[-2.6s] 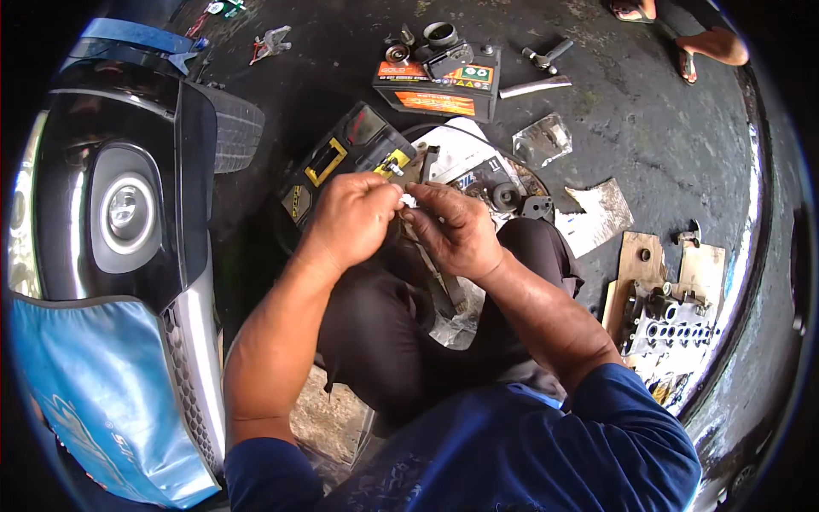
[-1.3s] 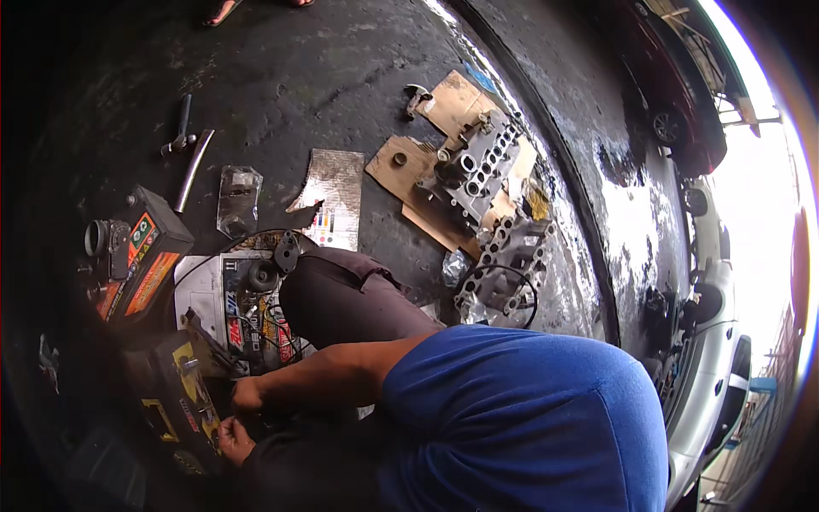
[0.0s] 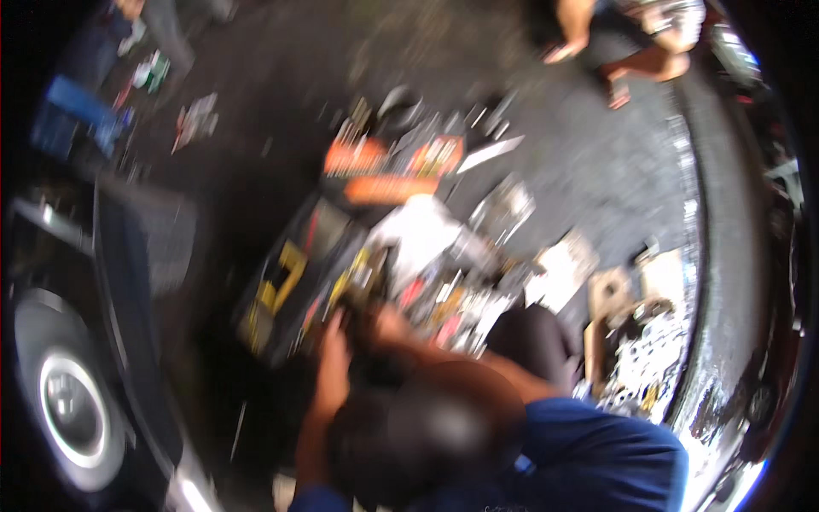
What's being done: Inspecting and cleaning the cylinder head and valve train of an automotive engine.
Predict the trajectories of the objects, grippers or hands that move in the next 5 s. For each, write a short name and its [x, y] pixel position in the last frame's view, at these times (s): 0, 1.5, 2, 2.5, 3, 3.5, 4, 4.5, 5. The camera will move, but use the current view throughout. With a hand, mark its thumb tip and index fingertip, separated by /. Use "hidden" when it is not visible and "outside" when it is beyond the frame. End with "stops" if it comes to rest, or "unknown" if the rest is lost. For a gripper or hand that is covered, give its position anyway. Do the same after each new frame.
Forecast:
black and yellow toolbox: [305, 279] [305, 279] [305, 279] [305, 279] [301, 276] [280, 269] [257, 259] stops
black tool tray with sockets: hidden hidden hidden hidden hidden [298, 275] [302, 270] [259, 264] [254, 347]
keys on a silver carabiner: hidden [331, 314] [340, 320] [350, 331] [368, 308] [388, 284] [396, 298] hidden hidden
left hand: [337, 310]/[339, 304] [336, 317]/[337, 315] [341, 318]/[340, 318] [349, 341]/[341, 326] [292, 346]/[271, 344] [193, 292]/[194, 302] [297, 272]/[280, 257] [251, 272]/[240, 259] [249, 362]/[237, 355]
right hand: [358, 321]/[361, 318] [344, 321]/[343, 317] [345, 323]/[346, 326] [342, 314]/[340, 321] [364, 292]/[360, 279] [374, 272]/[369, 272] [377, 292]/[383, 286] [360, 281]/[349, 270] [346, 280]/[347, 280]

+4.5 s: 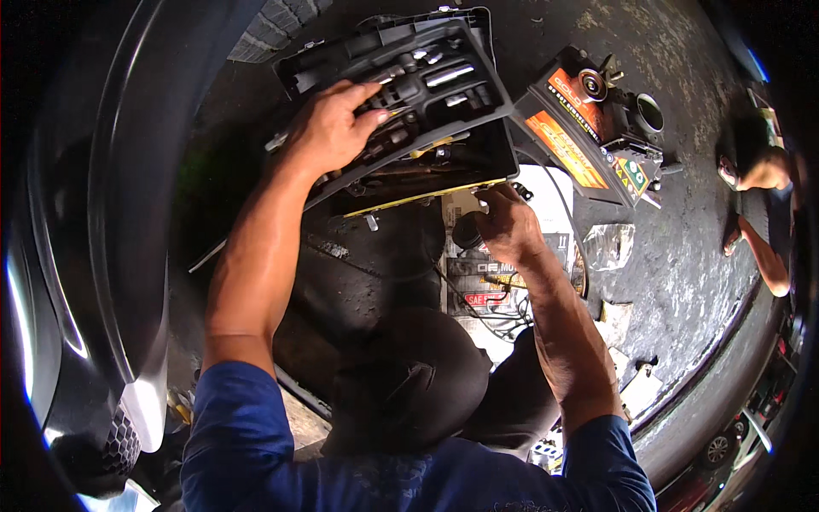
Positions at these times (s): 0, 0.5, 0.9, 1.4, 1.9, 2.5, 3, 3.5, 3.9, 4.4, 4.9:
black and yellow toolbox: [416, 160] [416, 160] [416, 160] [416, 160] [416, 160] [416, 160] [409, 120] [432, 151] [435, 160] stops
black tool tray with sockets: [397, 113] [307, 193] [312, 190] [336, 164] [414, 150] [425, 150] [425, 150] hidden hidden hidden hidden
keys on a silver carabiner: hidden hidden hidden hidden [542, 259] [470, 266] [488, 245] [466, 253] [423, 249] [406, 245] [425, 207]
small brass padlock: hidden hidden hidden hidden hidden [468, 250] [492, 211] [476, 227] hidden hidden hidden
thin metal scraper blade: hidden hidden hidden hidden [529, 237] [421, 161] [341, 25] [351, 84] [361, 147] [379, 237] [405, 177]
left hand: [380, 115]/[375, 90] [291, 209]/[280, 192] [293, 209]/[282, 188] [315, 180]/[306, 158] [403, 160]/[402, 136] [428, 169]/[446, 165] [338, 27]/[333, 24] [355, 212]/[361, 196] [425, 243]/[425, 229] [401, 234]/[402, 229] [410, 195]/[388, 188]
right hand: [483, 213]/[479, 193] [463, 197]/[461, 196] [461, 193]/[457, 191] [467, 186]/[465, 183] [549, 270]/[541, 251] [458, 227]/[441, 218] [505, 215]/[489, 209] [487, 220]/[469, 224] [452, 233]/[434, 236] [431, 243]/[425, 233] [427, 220]/[437, 214]

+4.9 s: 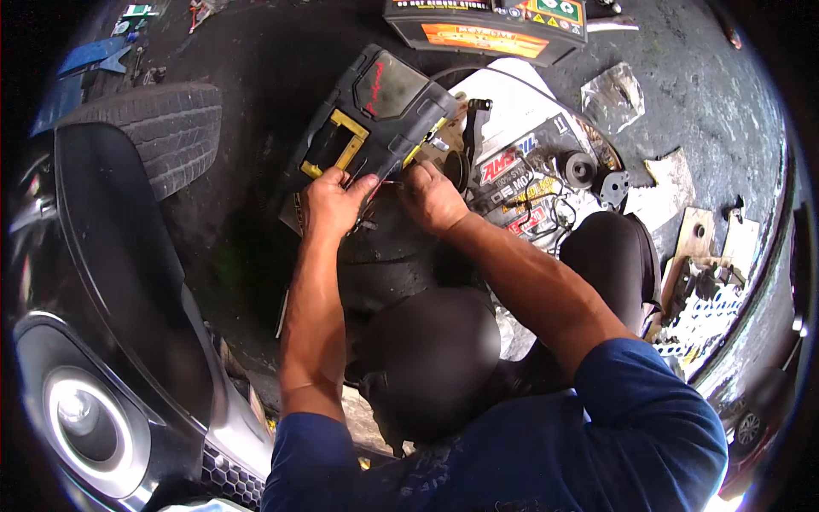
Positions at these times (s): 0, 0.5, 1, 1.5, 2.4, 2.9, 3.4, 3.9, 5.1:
keys on a silver carabiner: [394, 183] [398, 193] [395, 197] [389, 190] [389, 195] [397, 231] [390, 225] [393, 222] [388, 212]
small brass padlock: hidden hidden [398, 188] [385, 185] [388, 185] [391, 189] [386, 187] [387, 178] [386, 170]
thin metal scraper blade: [356, 173] [357, 181] [356, 181] [336, 159] hidden hidden hidden hidden hidden
left hand: [370, 183]/[349, 191] [379, 191]/[353, 188] [383, 196]/[339, 165] [366, 187]/[324, 144] [363, 192]/[330, 148] [364, 193]/[330, 148] [362, 192]/[330, 146] [367, 182]/[325, 135] [372, 164]/[314, 128]
right hand: [403, 192]/[408, 181] [410, 193]/[409, 179] [409, 208]/[405, 197] [397, 198]/[390, 184] [388, 193]/[384, 192] [389, 185]/[382, 192] [382, 182]/[375, 191] [387, 177]/[380, 184] [373, 186]/[376, 177]

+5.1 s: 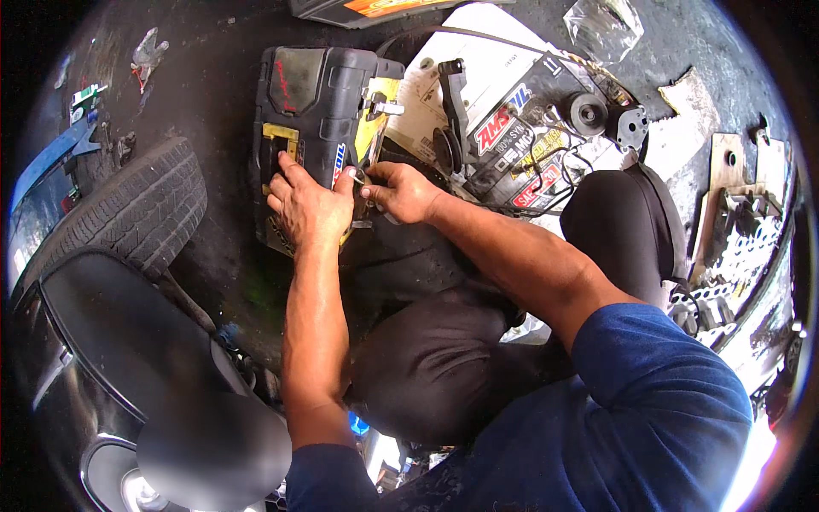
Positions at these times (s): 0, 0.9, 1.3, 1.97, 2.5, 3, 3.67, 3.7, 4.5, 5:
black and yellow toolbox: [325, 141] [319, 138] [317, 159] [317, 159] [317, 159] [317, 159] [317, 159] [317, 159] [317, 159] hidden
keys on a silver carabiner: [385, 212] [423, 215] [434, 190] outside hidden hidden hidden hidden hidden hidden
left hand: [350, 172]/[276, 157] [343, 164]/[269, 151] [353, 174]/[330, 172] outside outside outside outside outside outside outside
right hand: [360, 192]/[362, 179] [404, 196]/[405, 183] [434, 141]/[427, 132] outside unknown

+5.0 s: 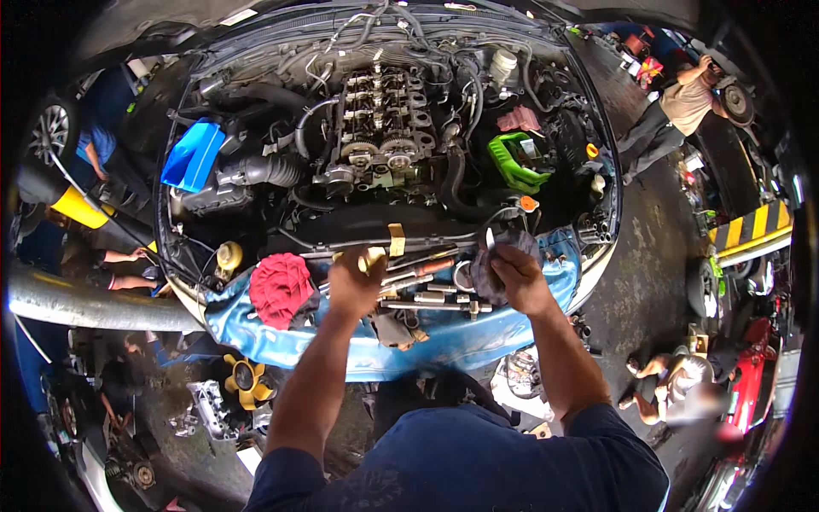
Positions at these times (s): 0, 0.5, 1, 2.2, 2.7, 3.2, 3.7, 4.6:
thin metal scraper blade: [490, 241] [452, 147] [424, 148] [431, 157] [427, 153] stops
left hand: [386, 264]/[372, 251] [376, 212]/[349, 201] [362, 217]/[350, 205] stops
right hand: [495, 260]/[482, 250] [461, 150]/[457, 147] [433, 143]/[425, 145] [439, 149]/[431, 152] [435, 149]/[430, 151] [437, 145]/[430, 147] stops

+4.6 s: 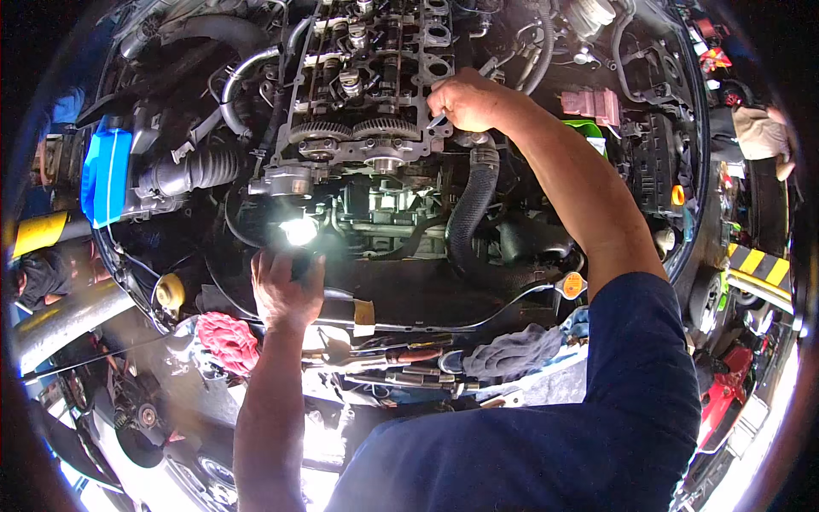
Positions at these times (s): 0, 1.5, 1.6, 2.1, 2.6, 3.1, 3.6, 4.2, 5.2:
thin metal scraper blade: [438, 122] [446, 129] [446, 124] [455, 144] [444, 120] [445, 127] [444, 127] [442, 130] [445, 139]
right hand: [455, 112]/[442, 114] [463, 125]/[449, 124] [464, 124]/[449, 121] [466, 136]/[457, 139] [459, 116]/[458, 115] [459, 119]/[454, 119] [461, 124]/[457, 124] [457, 129]/[454, 128] [461, 133]/[460, 132]

